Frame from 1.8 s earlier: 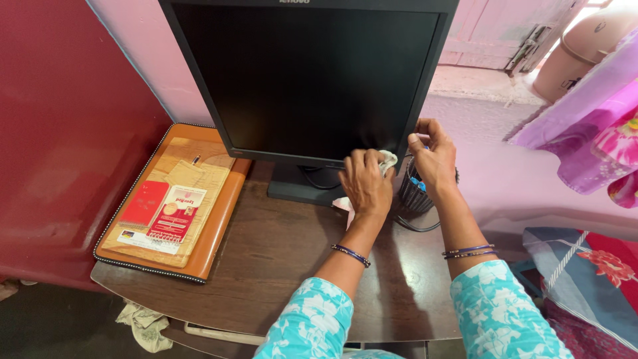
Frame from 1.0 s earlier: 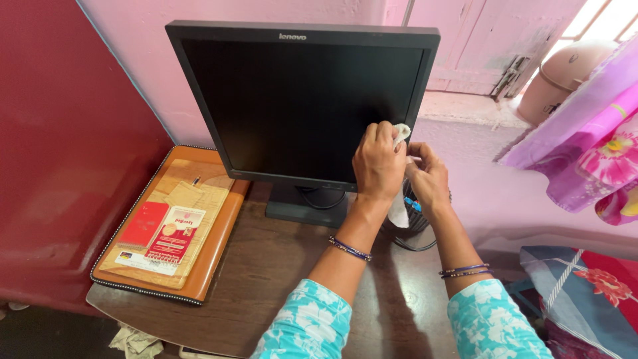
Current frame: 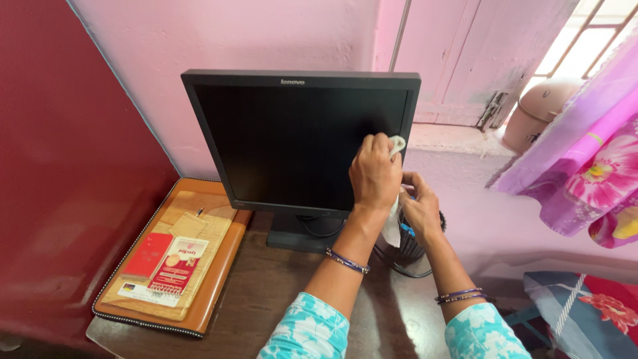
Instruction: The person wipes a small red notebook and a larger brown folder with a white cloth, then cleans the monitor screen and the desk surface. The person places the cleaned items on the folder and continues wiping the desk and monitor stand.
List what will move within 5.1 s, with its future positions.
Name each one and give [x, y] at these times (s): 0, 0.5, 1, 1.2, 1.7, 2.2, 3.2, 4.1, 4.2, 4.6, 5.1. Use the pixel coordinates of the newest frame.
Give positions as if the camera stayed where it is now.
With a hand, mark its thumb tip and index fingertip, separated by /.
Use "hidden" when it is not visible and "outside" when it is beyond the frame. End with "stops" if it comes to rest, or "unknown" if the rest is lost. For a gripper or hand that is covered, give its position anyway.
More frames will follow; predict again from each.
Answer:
white cloth: [395, 194] [401, 172] [388, 199] [382, 215] [378, 208] [400, 168] [392, 220] [394, 219] [390, 232] [387, 248] [376, 245]
left hand: [395, 151]/[389, 148] [406, 103]/[398, 101] [385, 153]/[384, 151] [385, 158]/[384, 159] [382, 154]/[371, 157] [402, 103]/[398, 96] [396, 156]/[399, 148] [395, 160]/[397, 152] [392, 176]/[394, 167] [385, 209]/[386, 202] [372, 218]/[374, 212]
right hand: [401, 191]/[398, 177] [401, 186]/[398, 175] [418, 181]/[416, 166] [421, 172]/[418, 162] [418, 153]/[418, 143] [415, 123]/[417, 104] [417, 121]/[414, 103] [405, 161]/[410, 131] [405, 163]/[411, 130] [402, 162]/[410, 130] [413, 182]/[413, 156]

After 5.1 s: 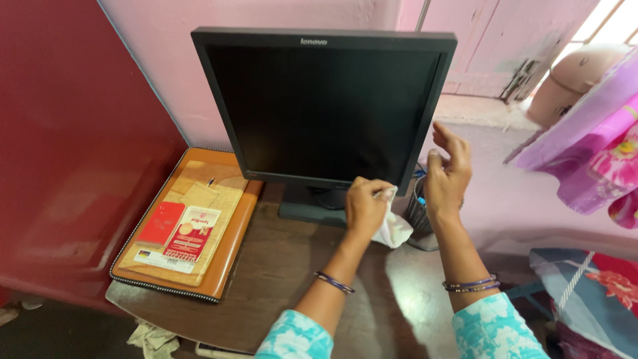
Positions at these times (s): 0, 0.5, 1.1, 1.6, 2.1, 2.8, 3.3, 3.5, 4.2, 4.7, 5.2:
white cloth: [391, 221] [355, 229] [310, 221] [266, 199] [263, 203] [272, 206] [287, 206] [289, 207] [310, 210] [336, 219] [359, 224]
left hand: [388, 193]/[389, 187] [346, 195]/[350, 195] [283, 199]/[283, 187] [259, 190]/[256, 171] [250, 191]/[251, 168] [246, 191]/[248, 165] [253, 194]/[255, 173] [277, 196]/[279, 174] [299, 193]/[289, 171] [312, 197]/[301, 178] [333, 198]/[322, 181]
right hand: [435, 156]/[436, 127] [370, 192]/[357, 193] [306, 180]/[311, 180] [257, 168]/[245, 160] [249, 168]/[242, 163] [272, 174]/[262, 166] [296, 174]/[289, 169] [297, 175]/[289, 169] [315, 182]/[307, 174] [347, 184]/[338, 177] [370, 189]/[365, 181]

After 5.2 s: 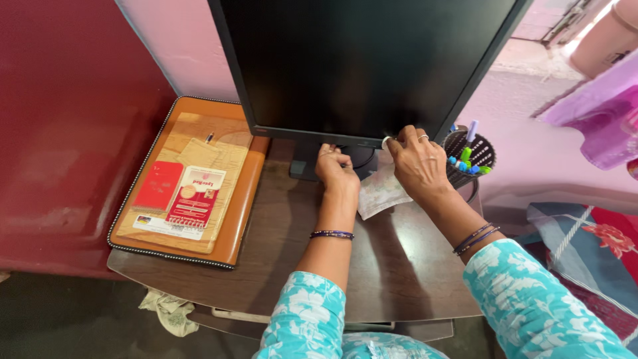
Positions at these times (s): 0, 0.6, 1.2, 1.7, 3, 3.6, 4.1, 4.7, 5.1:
white cloth: [381, 187] [414, 197] [377, 191] [324, 202] [399, 79] [428, 79] [400, 78] [360, 76] [332, 74]
left hand: [344, 158]/[330, 138] [344, 162]/[330, 138] [349, 165]/[359, 152] [323, 162]/[336, 159] outside outside outside outside outside
right hand: [396, 150]/[390, 140] [438, 160]/[432, 154] [384, 163]/[380, 162] [344, 159]/[340, 167] [485, 12]/[487, 20] outside/[526, 11] outside outside outside

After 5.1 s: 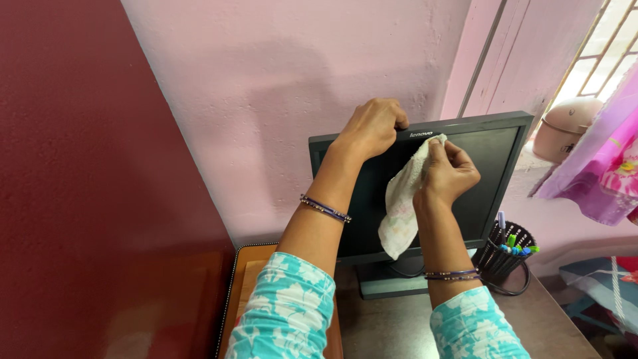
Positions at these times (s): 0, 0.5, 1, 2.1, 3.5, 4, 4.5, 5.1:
white cloth: [404, 199] [358, 220] [350, 207] [334, 233] [347, 288] [360, 260] [435, 195] [474, 144]
left hand: [388, 122]/[403, 127] [388, 125]/[402, 126] [314, 129]/[332, 123] [306, 137]/[322, 121] [316, 222]/[317, 215] [366, 227]/[363, 237] [432, 180]/[429, 157] [500, 135]/[504, 109]
right hand: [434, 138]/[437, 139] [377, 148]/[378, 149] [367, 150]/[370, 150] [324, 171]/[323, 163] [337, 251]/[338, 246] [374, 220]/[381, 222] [501, 146]/[509, 116] [524, 145]/[519, 110]

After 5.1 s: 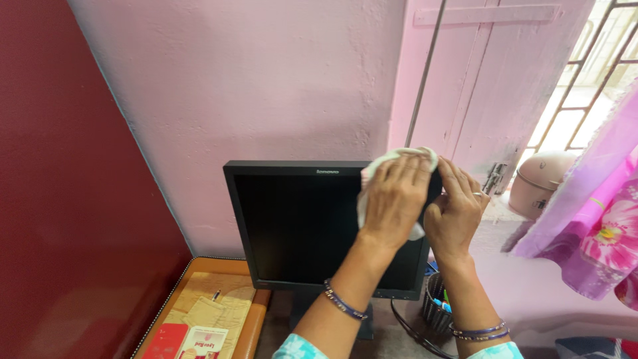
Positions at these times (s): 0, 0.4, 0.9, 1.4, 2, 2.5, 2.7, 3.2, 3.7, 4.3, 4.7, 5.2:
white cloth: [391, 187] [348, 194] [332, 186] [383, 185] [257, 189] [277, 188] [256, 190] [244, 221] [234, 189] [291, 197] [376, 195] [400, 203]
left hand: [418, 182]/[423, 155] [401, 174]/[403, 157] [364, 166]/[367, 158] [400, 174]/[404, 158] [268, 168]/[277, 160] [296, 171]/[298, 158] [268, 168]/[273, 157] [238, 203]/[229, 172] [241, 185]/[231, 155] [341, 181]/[337, 154] [436, 192]/[439, 162] [438, 230]/[451, 208]
right hand: [445, 197]/[440, 158] [447, 200]/[439, 158] [447, 197]/[440, 156] [441, 196]/[438, 158] [339, 179]/[322, 159] [326, 181]/[309, 159] [329, 180]/[310, 159] [329, 181]/[309, 160] [329, 181]/[309, 161] [422, 198]/[416, 158] [474, 201]/[473, 179] [467, 207]/[459, 193]

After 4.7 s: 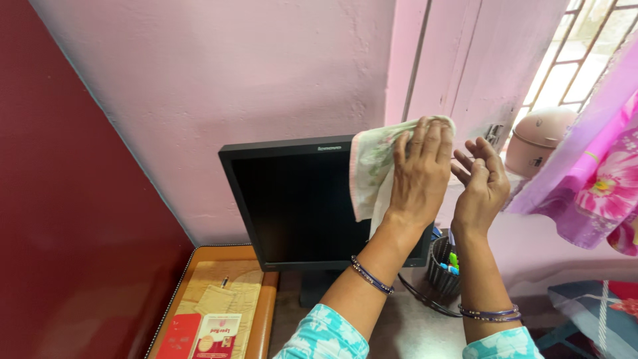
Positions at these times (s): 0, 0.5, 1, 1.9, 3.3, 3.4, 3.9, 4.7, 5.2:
white cloth: [381, 165] [405, 171] [418, 186] [350, 320] [310, 304] [308, 300] [312, 295] [360, 319] [333, 338]
left hand: [442, 156]/[444, 124] [446, 194]/[457, 171] [437, 230]/[442, 215] [344, 300]/[345, 293] [335, 295]/[320, 268] [329, 282]/[318, 258] [332, 275]/[323, 256] [396, 330]/[396, 297] [352, 328]/[353, 307]
right hand: [481, 161]/[478, 139] [473, 168]/[464, 155] [446, 173]/[449, 167] [390, 268]/[382, 265] [354, 310]/[360, 284] [355, 310]/[359, 285] [355, 310]/[359, 285] [405, 311]/[404, 296] [413, 315]/[408, 306]

